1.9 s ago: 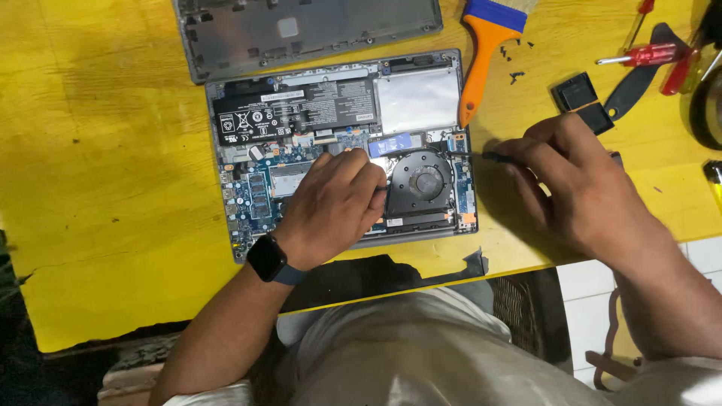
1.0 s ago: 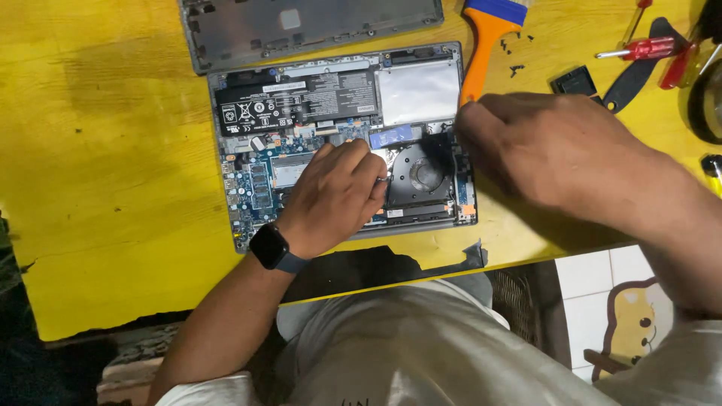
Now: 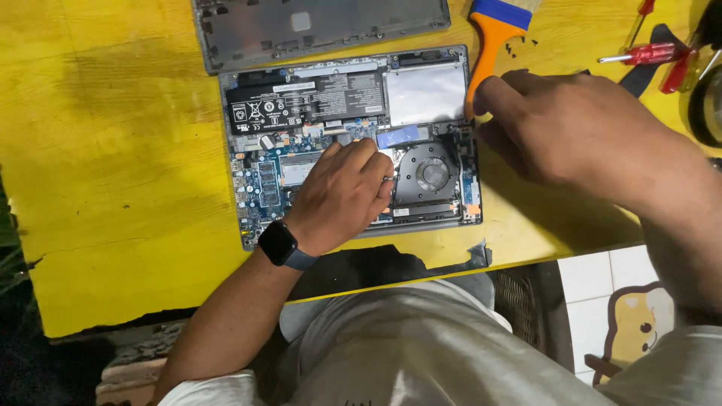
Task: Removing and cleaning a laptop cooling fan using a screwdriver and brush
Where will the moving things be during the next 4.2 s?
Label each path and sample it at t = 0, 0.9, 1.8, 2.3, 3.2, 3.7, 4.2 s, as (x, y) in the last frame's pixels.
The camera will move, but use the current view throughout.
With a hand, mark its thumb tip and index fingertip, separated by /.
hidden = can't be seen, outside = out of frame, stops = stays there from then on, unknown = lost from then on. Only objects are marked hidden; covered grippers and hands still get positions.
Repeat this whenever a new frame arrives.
small screwdriver with red and black handle: (478, 120) (532, 141) (533, 189) (503, 204) (504, 196) (483, 195) (489, 191)
right hand: (481, 134)/(487, 109) (532, 155)/(557, 145) (548, 201)/(536, 186) (517, 215)/(506, 185) (517, 203)/(507, 183) (496, 209)/(515, 203) (528, 215)/(518, 198)

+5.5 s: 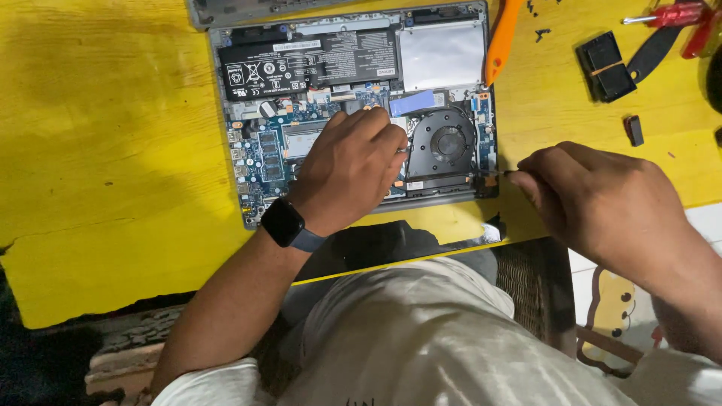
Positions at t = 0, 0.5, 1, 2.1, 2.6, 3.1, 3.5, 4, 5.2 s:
small screwdriver with red and black handle: (511, 174) (497, 185) (485, 178) (497, 163) (478, 181) (481, 171) (485, 155) (487, 161) (598, 149)
right hand: (519, 180)/(539, 179) (544, 198)/(517, 182) (502, 194)/(528, 182) (540, 181)/(528, 169) (500, 229)/(494, 213) (518, 199)/(502, 183) (476, 209)/(514, 161) (530, 187)/(511, 169) (621, 144)/(624, 141)

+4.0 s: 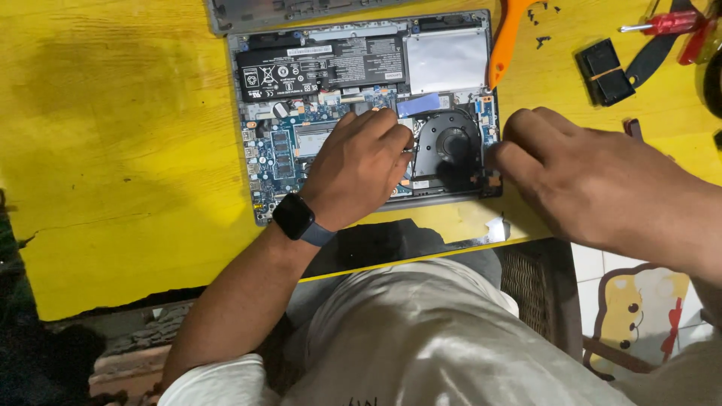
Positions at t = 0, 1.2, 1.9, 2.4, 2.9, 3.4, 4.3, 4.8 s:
small screwdriver with red and black handle: (493, 160) (601, 150) (586, 146) (584, 144) (582, 144) (568, 135) stops
left hand: (404, 156)/(396, 152) (404, 152)/(399, 148) (409, 150)/(408, 146) (409, 158)/(407, 150) (418, 158)/(406, 155) (401, 136)/(409, 128) (396, 132)/(405, 128) (391, 131)/(402, 129)
right hand: (535, 185)/(516, 168) (624, 145)/(627, 143) (609, 146)/(605, 138) (603, 143)/(599, 137) (599, 145)/(595, 138) (437, 126)/(428, 113) (424, 127)/(429, 118) (438, 122)/(429, 118)

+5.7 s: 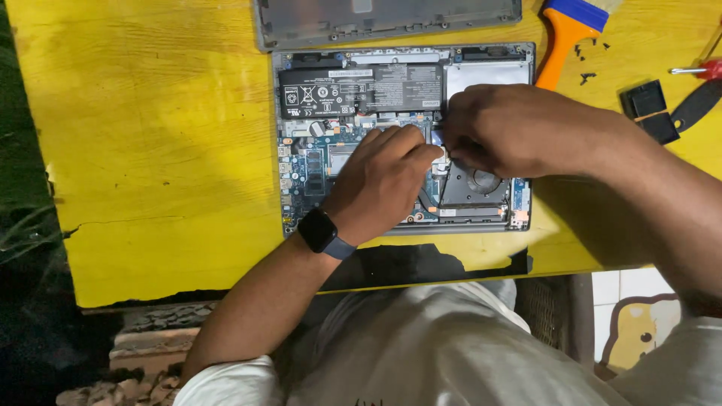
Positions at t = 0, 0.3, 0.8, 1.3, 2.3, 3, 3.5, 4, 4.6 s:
left hand: (418, 162)/(438, 158) (417, 160)/(438, 157) (420, 159)/(435, 159) (424, 160)/(425, 169) (422, 163)/(425, 168) (423, 164)/(418, 171) (427, 164)/(420, 167) stops
right hand: (452, 154)/(467, 154) (452, 157)/(467, 150) (455, 154)/(456, 147) (451, 153)/(459, 149) (454, 155)/(462, 146) (443, 172)/(451, 159) (444, 176)/(453, 163) (444, 173)/(452, 164) (452, 177)/(453, 167)

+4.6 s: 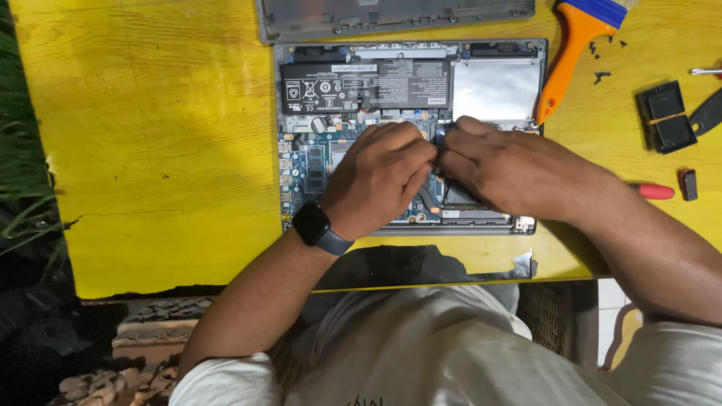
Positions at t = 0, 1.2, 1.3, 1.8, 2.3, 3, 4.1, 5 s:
left hand: (425, 161)/(423, 165) (430, 164)/(435, 166) (435, 168)/(443, 158) (448, 168)/(443, 170) (457, 174)/(454, 172) (447, 179)/(443, 178) (449, 176)/(444, 174) (454, 177)/(451, 171)
right hand: (455, 178)/(456, 167) (471, 171)/(466, 160) (502, 133)/(503, 126) (508, 152)/(504, 144) (505, 145)/(497, 132) (506, 148)/(497, 141) (584, 100)/(575, 92) (538, 138)/(520, 124)

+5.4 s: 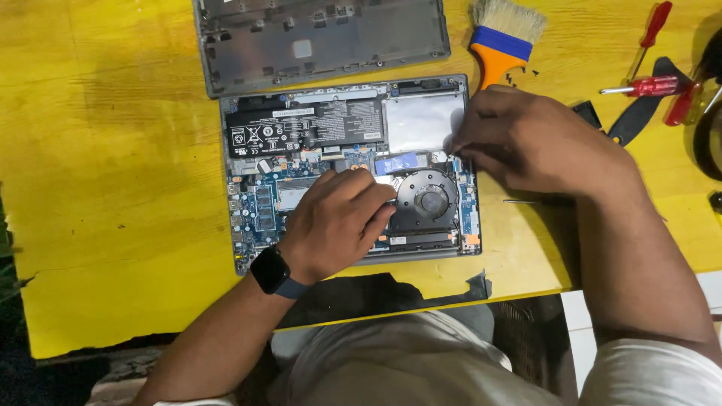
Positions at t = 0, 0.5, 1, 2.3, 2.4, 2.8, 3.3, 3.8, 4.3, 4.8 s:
left hand: (389, 207)/(388, 202) (389, 209)/(387, 200) (390, 208)/(387, 201) (406, 196)/(436, 189) (419, 179)/(431, 181) (434, 162)/(442, 170) (427, 155)/(445, 171) (452, 167)/(449, 173) (450, 171)/(445, 177) (457, 169)/(461, 163)
right hand: (464, 157)/(448, 146) (504, 121)/(485, 107) (484, 160)/(468, 150) (490, 138)/(481, 135) (485, 139)/(478, 134) (485, 138)/(485, 131) (491, 127)/(490, 123) (489, 124)/(491, 121) (488, 126)/(490, 124) (489, 125)/(487, 118)

